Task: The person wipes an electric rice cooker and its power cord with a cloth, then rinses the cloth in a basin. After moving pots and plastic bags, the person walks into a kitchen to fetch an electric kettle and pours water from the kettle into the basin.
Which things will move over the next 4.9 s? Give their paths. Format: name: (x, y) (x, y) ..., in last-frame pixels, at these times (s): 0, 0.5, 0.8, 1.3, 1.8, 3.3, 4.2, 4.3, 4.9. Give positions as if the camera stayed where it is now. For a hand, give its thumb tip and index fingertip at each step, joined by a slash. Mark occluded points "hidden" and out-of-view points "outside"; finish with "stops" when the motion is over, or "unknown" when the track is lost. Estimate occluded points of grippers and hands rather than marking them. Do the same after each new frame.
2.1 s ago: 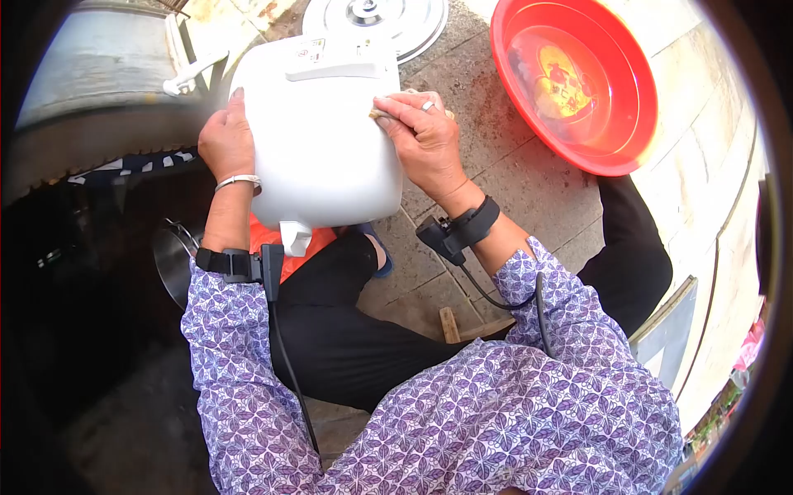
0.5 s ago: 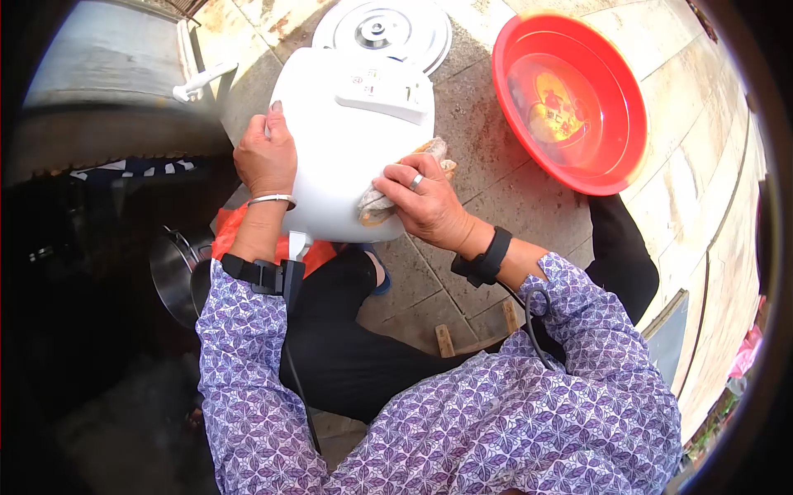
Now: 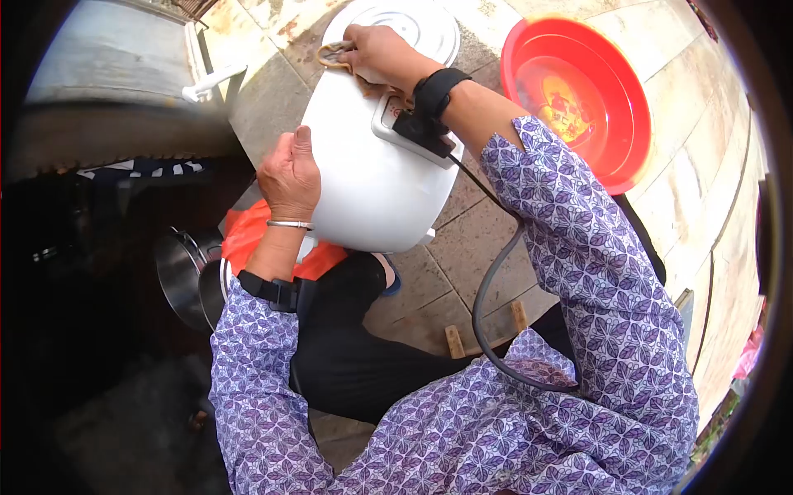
white electric rice cooker: (378, 161) (404, 152) (405, 152) (413, 154) (471, 160) (446, 192) (462, 205) (457, 203) (423, 181)
beige cleaning cloth: (349, 64) (458, 93) (462, 106) (419, 77) (498, 163) (504, 174) (491, 195) (510, 190) (480, 160)
left hand: (305, 122)/(299, 150) (328, 125)/(315, 151) (329, 121)/(314, 146) (341, 121)/(328, 146) (466, 117)/(445, 125) (388, 128)/(373, 142) (423, 156)/(401, 188) (407, 157)/(388, 191) (363, 136)/(355, 163)
right hand: (342, 53)/(351, 44) (458, 90)/(445, 88) (460, 106)/(444, 86) (428, 94)/(406, 70) (505, 129)/(479, 129) (468, 209)/(484, 171) (472, 222)/(478, 185) (514, 180)/(514, 155) (498, 134)/(481, 145)

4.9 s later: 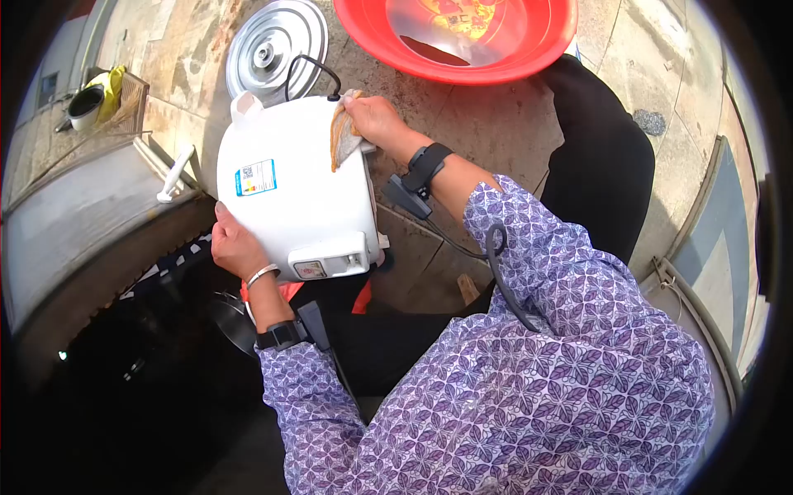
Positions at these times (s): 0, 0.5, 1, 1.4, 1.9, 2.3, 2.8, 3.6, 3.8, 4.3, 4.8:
white electric rice cooker: (297, 188) (287, 175) (284, 180) (283, 182) (286, 184) (284, 190) (283, 191) (281, 186) (279, 188) (262, 192) (314, 177)
beige cleaning cloth: (347, 131) (334, 148) (342, 143) (338, 116) (352, 115) (328, 89) (365, 157) (373, 183) (370, 197) (340, 178) (452, 164)
left hand: (219, 200)/(239, 211) (203, 179)/(219, 189) (195, 186)/(211, 193) (194, 191)/(213, 198) (197, 206)/(211, 208) (203, 214)/(213, 214) (202, 214)/(214, 212) (197, 214)/(212, 214) (193, 208)/(210, 209) (201, 192)/(215, 218) (332, 191)/(326, 207)
right hand: (344, 100)/(344, 115) (328, 174)/(333, 137) (361, 149)/(354, 140) (346, 113)/(344, 111) (351, 126)/(350, 123) (323, 112)/(332, 114) (365, 156)/(366, 160) (361, 192)/(363, 198) (362, 200)/(363, 206) (331, 163)/(334, 175) (433, 137)/(435, 144)

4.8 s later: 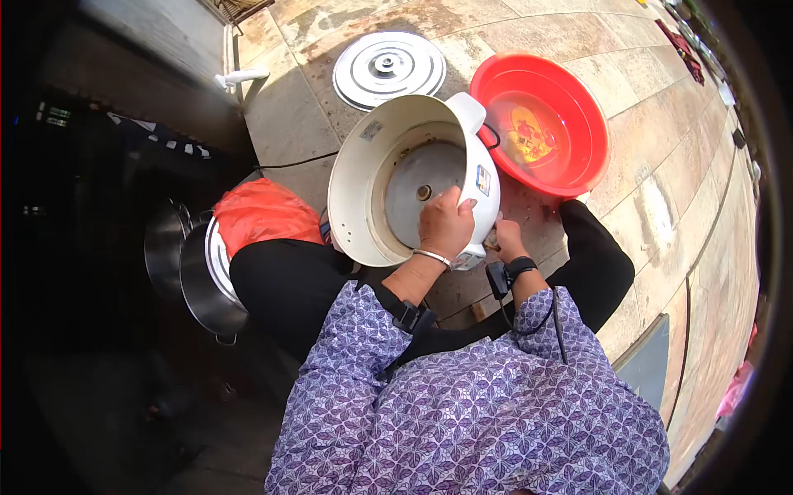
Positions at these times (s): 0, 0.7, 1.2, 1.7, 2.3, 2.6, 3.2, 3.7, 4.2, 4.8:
white electric rice cooker: (413, 179) (410, 191) (410, 179) (417, 181) (402, 182) (403, 183) (389, 185) (413, 186) (406, 197) (420, 199)
beige cleaning cloth: (492, 238) (495, 234) (495, 216) (495, 193) (457, 204) (455, 202) (461, 194) hidden hidden hidden
left hand: (472, 196)/(457, 203) (482, 214)/(473, 215) (448, 155)/(439, 164) (370, 141)/(366, 155) (350, 137)/(346, 155) (354, 137)/(350, 158) (305, 164)/(307, 176) (308, 189)/(317, 191) (305, 223)/(311, 223) (328, 206)/(335, 205)
right hand: (493, 213)/(488, 218) (493, 212)/(488, 215) (506, 169)/(497, 181) (490, 157)/(481, 165) (458, 182)/(450, 186) (450, 174)/(443, 179) (450, 165)/(434, 171) (486, 154)/(481, 152) (488, 161)/(484, 153) (493, 167)/(490, 158)

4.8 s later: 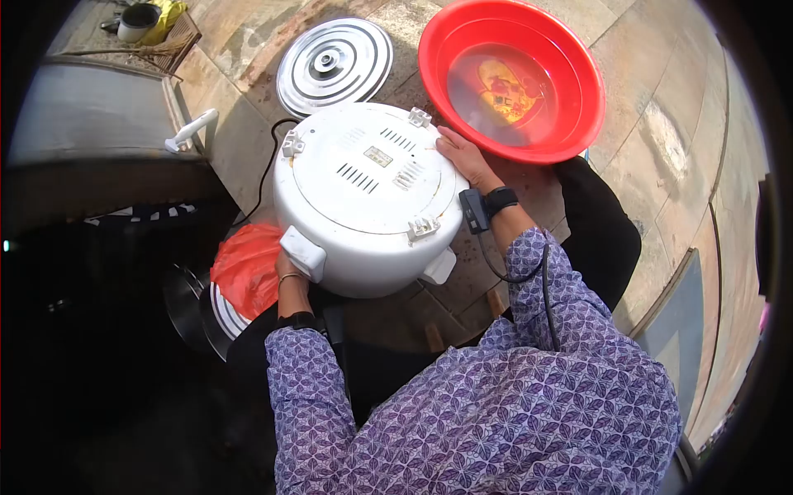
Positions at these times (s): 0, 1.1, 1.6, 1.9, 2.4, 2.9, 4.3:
white electric rice cooker: (369, 198) (365, 182) (358, 174) (366, 175) (360, 187) (368, 200) (375, 186)
beige cleaning cloth: hidden hidden (497, 48) (479, 78) stops
left hand: (286, 231)/(296, 226) (265, 177)/(278, 178) (292, 178)/(301, 175) (307, 171)/(317, 167) (327, 190)/(340, 189) (347, 198)/(360, 197) (399, 225)/(401, 222)
right hand: (435, 140)/(435, 129) (465, 151)/(457, 144) (527, 73)/(552, 55) (461, 175)/(466, 150) (415, 226)/(408, 181) (461, 150)/(464, 122) (472, 137)/(471, 138)

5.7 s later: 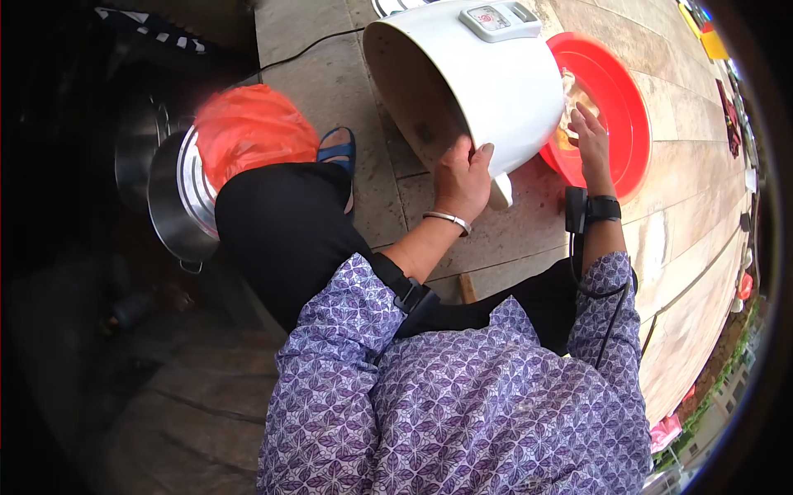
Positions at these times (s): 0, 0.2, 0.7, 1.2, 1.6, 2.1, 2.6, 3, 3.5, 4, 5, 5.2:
white electric rice cooker: (465, 87) (465, 86) (453, 93) (434, 87) (433, 88) (409, 87) (427, 42) (399, 47) (365, 59) stops
beige cleaning cloth: (574, 105) (574, 105) (574, 105) (574, 105) (574, 105) (574, 105) (574, 105) (574, 105) (574, 105) (574, 105) (492, 134) (482, 154)
red plastic basin: (592, 118) (592, 118) (592, 118) (592, 118) (592, 118) (592, 118) (592, 118) (592, 118) (592, 118) (592, 118) (538, 146) (524, 149)
left hand: (491, 143)/(480, 152) (456, 135)/(451, 147) (395, 97)/(399, 100) (375, 58)/(375, 64) (351, 58)/(355, 60) (304, 94)/(312, 94) (345, 30)/(333, 44) (293, 61)/(299, 68) (290, 106)/(301, 107) (257, 122)/(255, 124) (490, 171)/(490, 152) (491, 187)/(487, 182)
right hand: (575, 107)/(575, 102) (575, 89)/(573, 85) (543, 115)/(535, 116) (482, 137)/(472, 140) (487, 142)/(481, 144) (511, 119)/(506, 123) (504, 119)/(499, 124) (471, 98)/(468, 102) (431, 70)/(431, 74) (560, 102)/(558, 111) (473, 214)/(475, 210) (512, 193)/(510, 191)

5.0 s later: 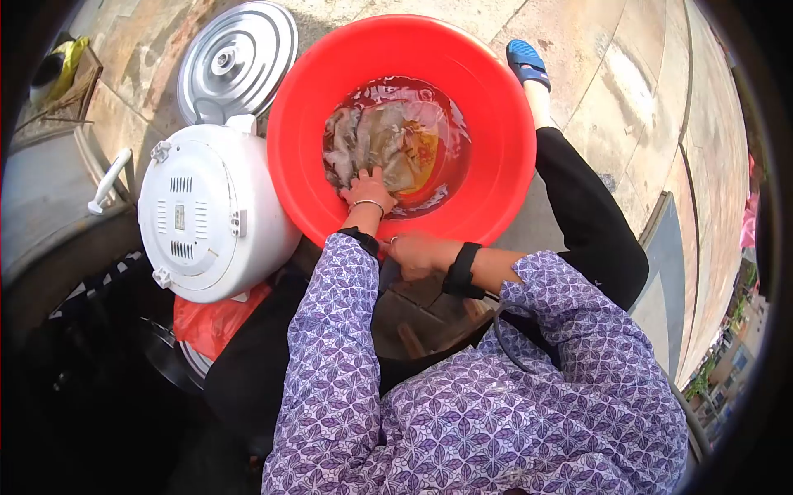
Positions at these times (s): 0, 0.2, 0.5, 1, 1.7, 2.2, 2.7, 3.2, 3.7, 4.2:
beige cleaning cloth: (369, 142) (372, 174) (433, 150) (390, 147) (357, 144) (384, 151) (418, 148) (373, 134) (424, 126) (429, 130)
left hand: (388, 190)/(376, 169) (401, 204)/(396, 197) (415, 130)/(422, 116) (363, 162)/(348, 168) (349, 134)/(352, 126) (353, 159)/(344, 165) (366, 141)/(383, 139) (329, 177)/(353, 167) (370, 156)/(392, 141) (386, 174)/(407, 170)
right hand: (388, 265)/(392, 254) (416, 205)/(418, 197) (436, 141)/(435, 142) (419, 123)/(420, 107) (355, 141)/(353, 134) (377, 165)/(376, 155) (403, 154)/(398, 152) (354, 279)/(331, 237) (359, 196)/(373, 187) (387, 142)/(410, 163)

